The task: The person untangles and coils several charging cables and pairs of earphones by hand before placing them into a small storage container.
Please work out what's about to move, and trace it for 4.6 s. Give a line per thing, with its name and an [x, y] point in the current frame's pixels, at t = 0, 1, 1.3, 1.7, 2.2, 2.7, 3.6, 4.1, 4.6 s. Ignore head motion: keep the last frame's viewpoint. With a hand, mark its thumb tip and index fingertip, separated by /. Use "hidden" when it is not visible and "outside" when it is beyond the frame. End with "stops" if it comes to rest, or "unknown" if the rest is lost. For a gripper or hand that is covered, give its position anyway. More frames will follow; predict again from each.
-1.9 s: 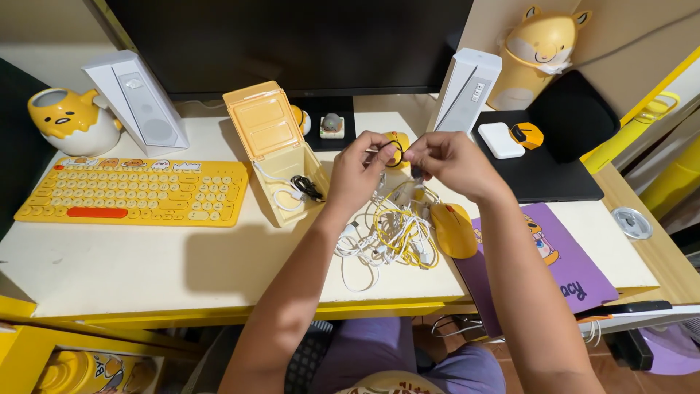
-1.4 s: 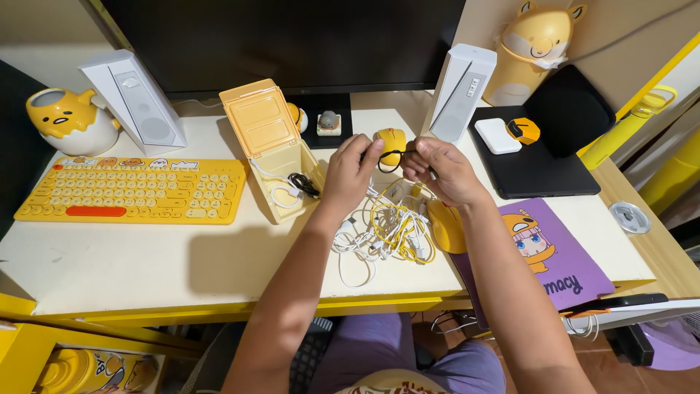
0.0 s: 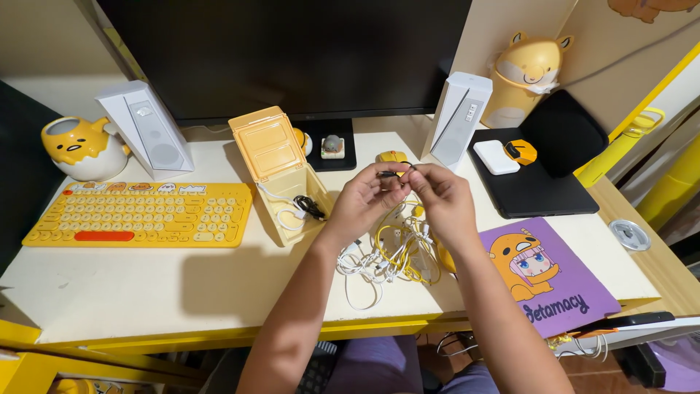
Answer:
short black cable: [394, 175] [394, 173] [397, 193] [395, 176] [387, 166] [378, 173] [389, 186] [374, 181] [401, 194]
left hand: [398, 194]/[402, 172] [386, 181]/[396, 185] [393, 198]/[396, 193] [384, 177]/[392, 186] [392, 178]/[384, 171] [370, 188]/[366, 175] [389, 197]/[394, 195] [362, 182]/[360, 191] [386, 215]/[386, 215]
right hand: [414, 175]/[405, 177] [408, 175]/[400, 181] [402, 187]/[401, 196] [404, 169]/[400, 176] [393, 163]/[395, 162] [388, 182]/[386, 170] [402, 193]/[392, 182] [397, 191]/[405, 207] [405, 186]/[395, 175]

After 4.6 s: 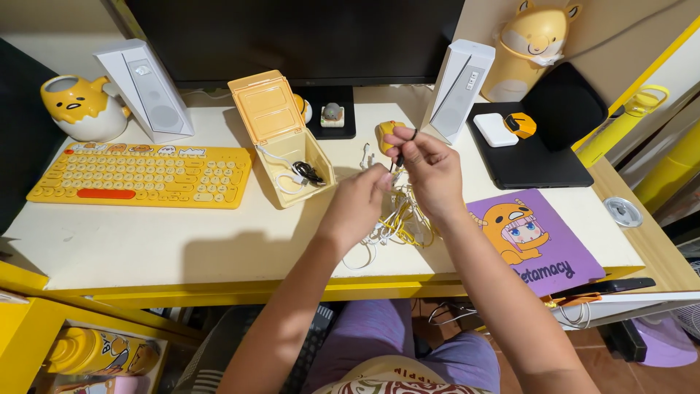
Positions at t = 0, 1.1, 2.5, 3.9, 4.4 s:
short black cable: [399, 159] [391, 161] [312, 128] [292, 110] [304, 112]
short white cable: [285, 178] [285, 178] hidden [319, 124] [335, 131]
left hand: [383, 179]/[383, 180] [379, 155]/[391, 158] [315, 137]/[318, 135] [309, 107]/[322, 125] [315, 103]/[324, 128]
right hand: [403, 149]/[393, 138] [400, 162]/[391, 170] [347, 125]/[352, 133] [348, 108]/[333, 98] [347, 150]/[352, 160]

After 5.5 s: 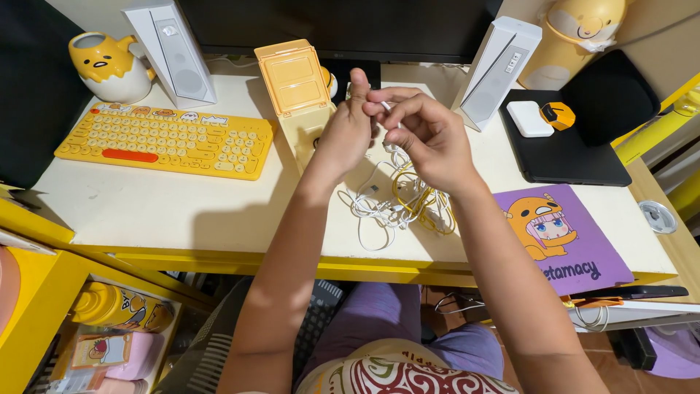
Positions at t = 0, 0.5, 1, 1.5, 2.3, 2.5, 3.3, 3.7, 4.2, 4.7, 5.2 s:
short black cable: [362, 103] [368, 123] [374, 144] [362, 124] hidden hidden [333, 115] [327, 138] [322, 162] [321, 166] [317, 171]
short white cable: [385, 109] [378, 128] [382, 147] hidden hidden hidden [329, 101] hidden hidden hidden hidden
left hand: [360, 76]/[380, 121] [361, 80]/[377, 120] [376, 101]/[390, 131] [378, 115]/[380, 146] [330, 85]/[328, 91] [329, 84]/[311, 78] [333, 111]/[323, 98] [322, 137]/[312, 125] [316, 148]/[316, 141] [314, 158]/[314, 152] [312, 150]/[316, 141]
right hand: [386, 131]/[388, 122] [385, 144]/[386, 124] [395, 167]/[389, 158] [380, 152]/[377, 148] [330, 102]/[318, 86] [332, 88]/[327, 85] [334, 96]/[335, 90] [327, 128]/[325, 122] [332, 159]/[332, 155] stops

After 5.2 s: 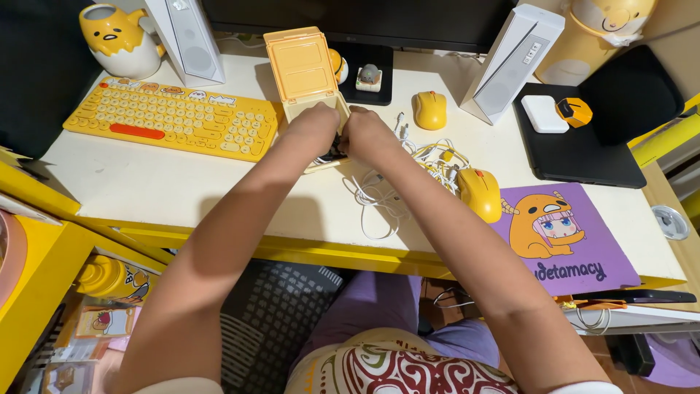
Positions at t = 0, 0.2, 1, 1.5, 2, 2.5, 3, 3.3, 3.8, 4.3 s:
long white charging cable: hidden hidden hidden hidden hidden hidden hidden [437, 159] [433, 156] [415, 142]
tangle of white and yellow cables: [422, 175] [422, 175] [422, 175] [422, 175] [422, 175] [422, 175] [422, 175] [441, 181] [428, 178] [428, 189]
left hand: [323, 135]/[328, 126] [314, 151]/[315, 137] [319, 152]/[322, 141] [323, 163]/[325, 148] [318, 162]/[318, 156] [318, 155]/[326, 135] [438, 162]/[416, 154] [439, 152]/[420, 155] [395, 182]/[382, 167] [410, 177]/[407, 169]
right hand: [344, 147]/[346, 142] [342, 148]/[344, 141] [337, 160]/[341, 137] [339, 158]/[344, 142] [331, 166]/[349, 131] [346, 138]/[346, 133] [450, 163]/[437, 152] [449, 161]/[447, 155] [453, 148]/[445, 144] [408, 135]/[408, 118]

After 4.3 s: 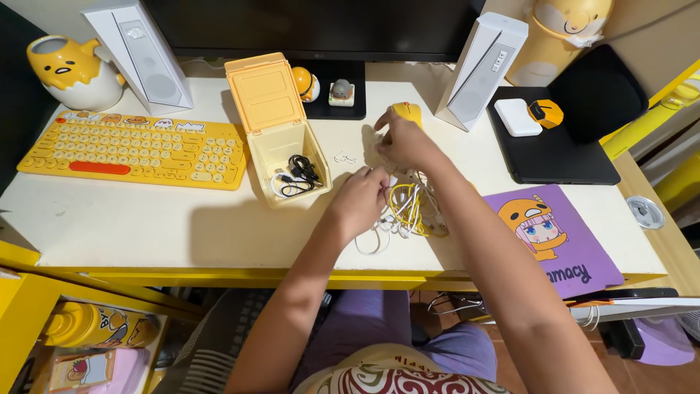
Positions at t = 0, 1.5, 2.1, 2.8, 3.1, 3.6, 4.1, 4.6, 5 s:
long white charging cable: [388, 155] [382, 157] [391, 154] [382, 148] [388, 138] [386, 133] [388, 101] [369, 74] [417, 109]
left hand: [387, 192]/[384, 183] [384, 145]/[372, 130] [377, 129]/[379, 141] [384, 130]/[374, 134] [393, 125]/[387, 127] [372, 116]/[371, 136] [368, 111]/[367, 116] [319, 72]/[322, 86] [307, 123]/[321, 135]
right hand: [381, 149]/[380, 131] [396, 147]/[399, 147] [409, 136]/[403, 136] [407, 157]/[393, 137] [389, 147]/[391, 134] [434, 118]/[425, 135] [424, 126]/[427, 112] [429, 133]/[425, 129] [523, 90]/[551, 83]

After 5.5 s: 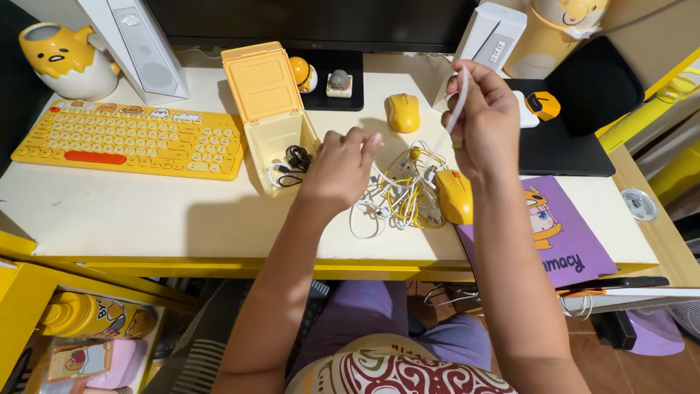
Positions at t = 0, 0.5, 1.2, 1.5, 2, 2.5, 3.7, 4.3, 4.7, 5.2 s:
long white charging cable: [459, 101] [406, 95] [388, 112] [406, 120] [407, 119] [429, 102] [404, 103] [390, 127] [383, 124] [378, 122]
left hand: [378, 134]/[368, 134] [378, 85]/[383, 112] [369, 126]/[373, 131] [365, 94]/[368, 127] [397, 136]/[392, 145] [394, 115]/[394, 122] [384, 114]/[399, 107] [378, 131]/[387, 132] [375, 126]/[372, 124] [367, 125]/[364, 125]
right hand: [463, 74]/[457, 68] [446, 89]/[444, 121] [400, 132]/[384, 126] [414, 136]/[420, 156] [413, 120]/[411, 139] [453, 114]/[443, 136] [420, 105]/[418, 119] [405, 127]/[398, 141] [398, 118]/[384, 126] [401, 120]/[391, 124]

